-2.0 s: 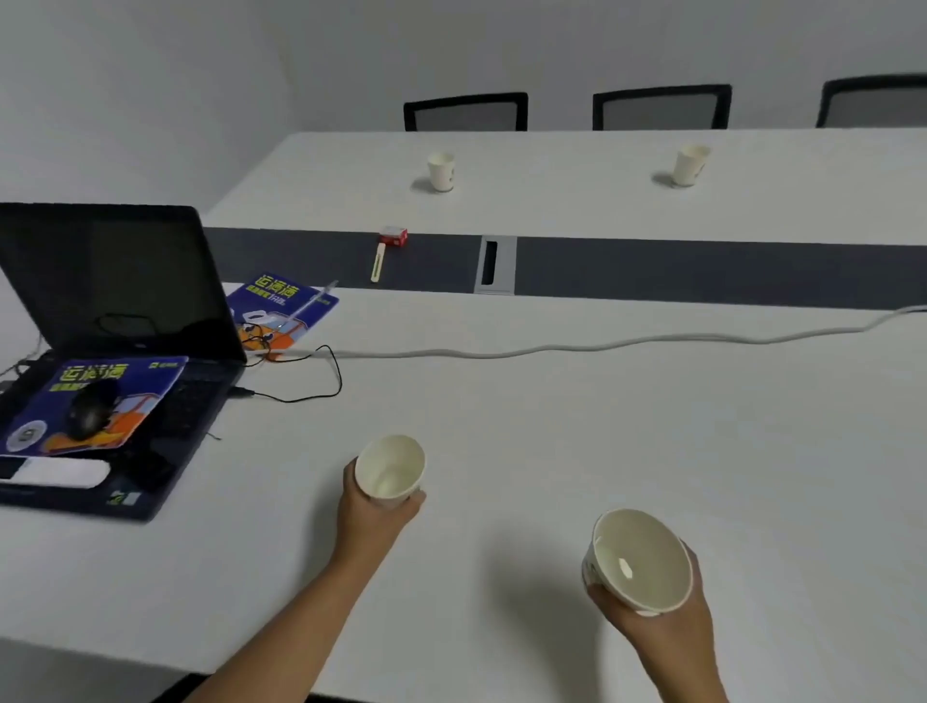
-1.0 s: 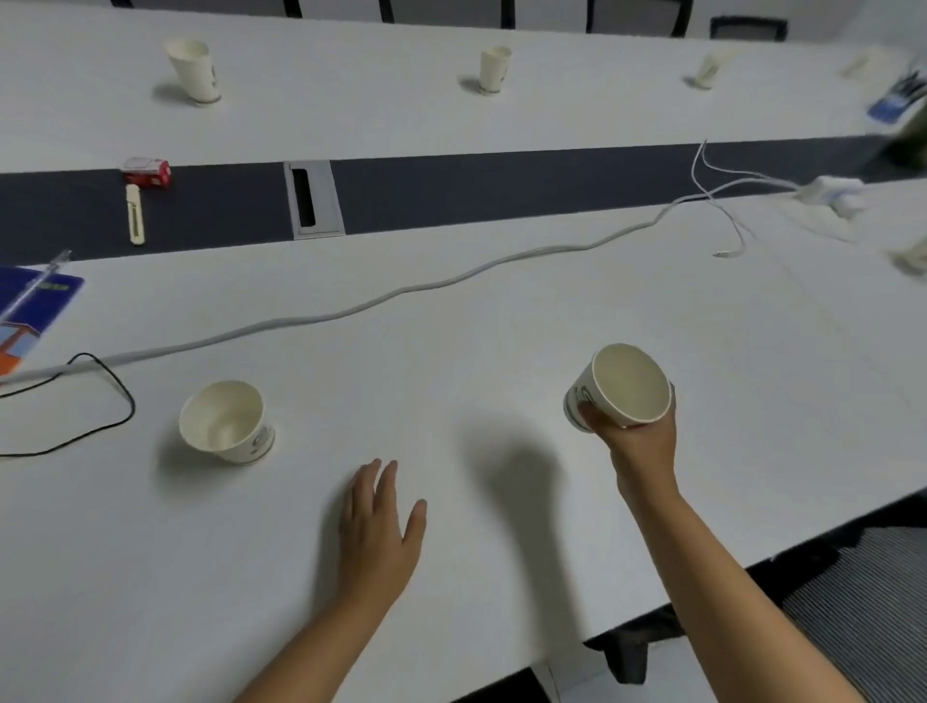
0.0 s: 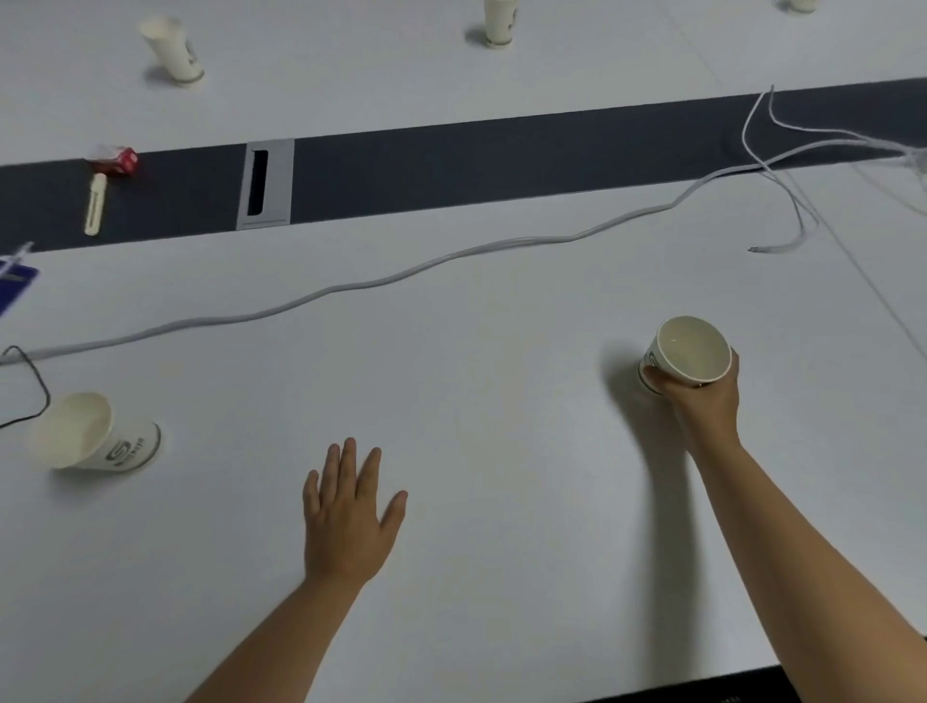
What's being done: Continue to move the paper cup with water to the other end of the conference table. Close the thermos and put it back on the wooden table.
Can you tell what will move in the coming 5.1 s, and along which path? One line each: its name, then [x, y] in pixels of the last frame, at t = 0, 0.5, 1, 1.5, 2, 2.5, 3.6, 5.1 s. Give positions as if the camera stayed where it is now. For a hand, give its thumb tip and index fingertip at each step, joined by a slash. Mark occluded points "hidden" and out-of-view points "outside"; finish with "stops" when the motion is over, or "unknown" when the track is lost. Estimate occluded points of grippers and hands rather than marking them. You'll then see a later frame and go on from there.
white paper cup: [685, 355] [677, 346] [670, 342] stops
left hand: [398, 483]/[368, 455] [397, 485]/[368, 455] [398, 509]/[386, 468] [372, 661]/[379, 656] outside outside outside outside
right hand: [647, 370]/[698, 337] [633, 379]/[686, 342] [589, 428]/[630, 405] outside outside outside outside outside

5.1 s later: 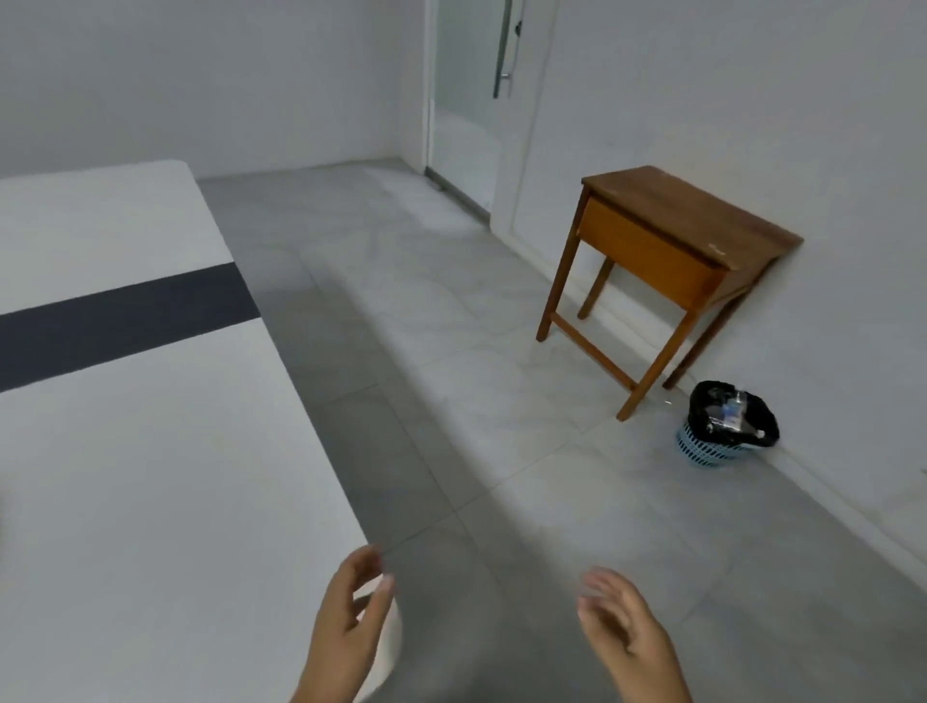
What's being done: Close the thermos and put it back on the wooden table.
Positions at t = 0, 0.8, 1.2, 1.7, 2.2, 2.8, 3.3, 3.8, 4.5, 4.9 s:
left hand: [387, 585]/[378, 555] [318, 522]/[289, 523] [207, 516]/[171, 532] [90, 547]/[39, 583] outside outside outside outside outside outside
right hand: [585, 627]/[590, 589] [409, 366]/[393, 351] [285, 342]/[266, 331] [112, 381]/[85, 379] outside outside outside outside outside outside

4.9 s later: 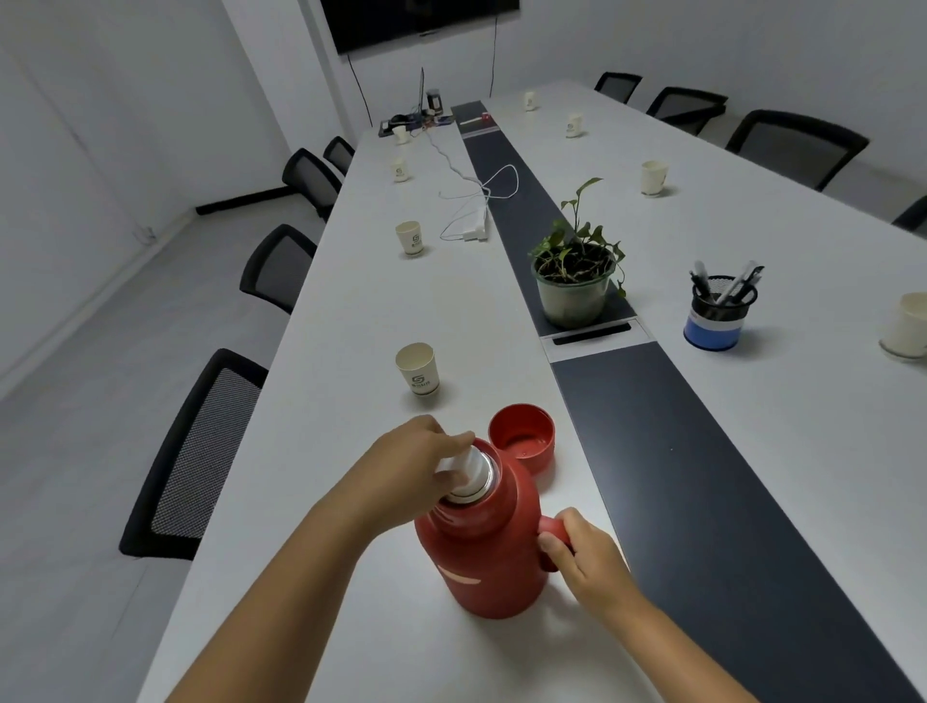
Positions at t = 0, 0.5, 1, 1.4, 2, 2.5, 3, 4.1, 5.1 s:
red thermos: [482, 536] [484, 540] [495, 541] [490, 545] [482, 561] [486, 525] [486, 529] [487, 531] [490, 538]
red cup-shaped thermos lid: [521, 438] [521, 438] [521, 438] [566, 427] [453, 450] [434, 448] [477, 466] [482, 476] [476, 465]
left hand: [458, 467]/[479, 432] [474, 483]/[478, 446] [497, 489]/[489, 449] [499, 483]/[492, 442] [457, 479]/[403, 415] [448, 482]/[419, 384] [476, 511]/[481, 411] [467, 516]/[507, 441] [510, 485]/[482, 411]
right hand: [543, 532]/[564, 546] [538, 532]/[558, 544] [536, 478]/[541, 442] [567, 456]/[588, 447] [527, 466]/[513, 439] [545, 500]/[556, 518] [550, 509]/[558, 525] stops

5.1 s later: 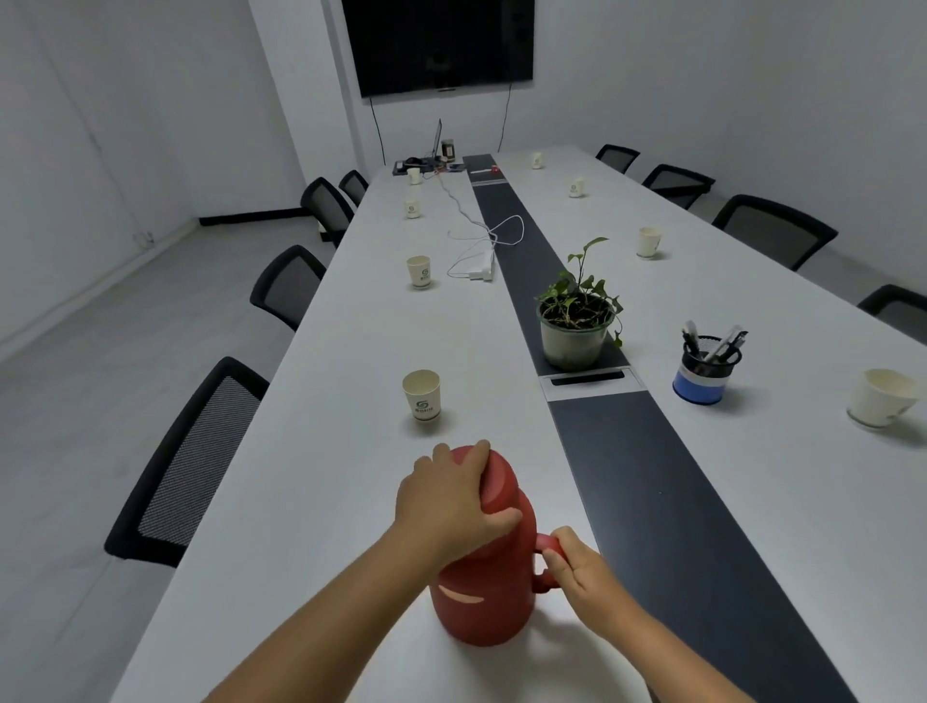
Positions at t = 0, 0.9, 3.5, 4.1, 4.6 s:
left hand: [514, 511]/[490, 439] [475, 586]/[414, 473] unknown

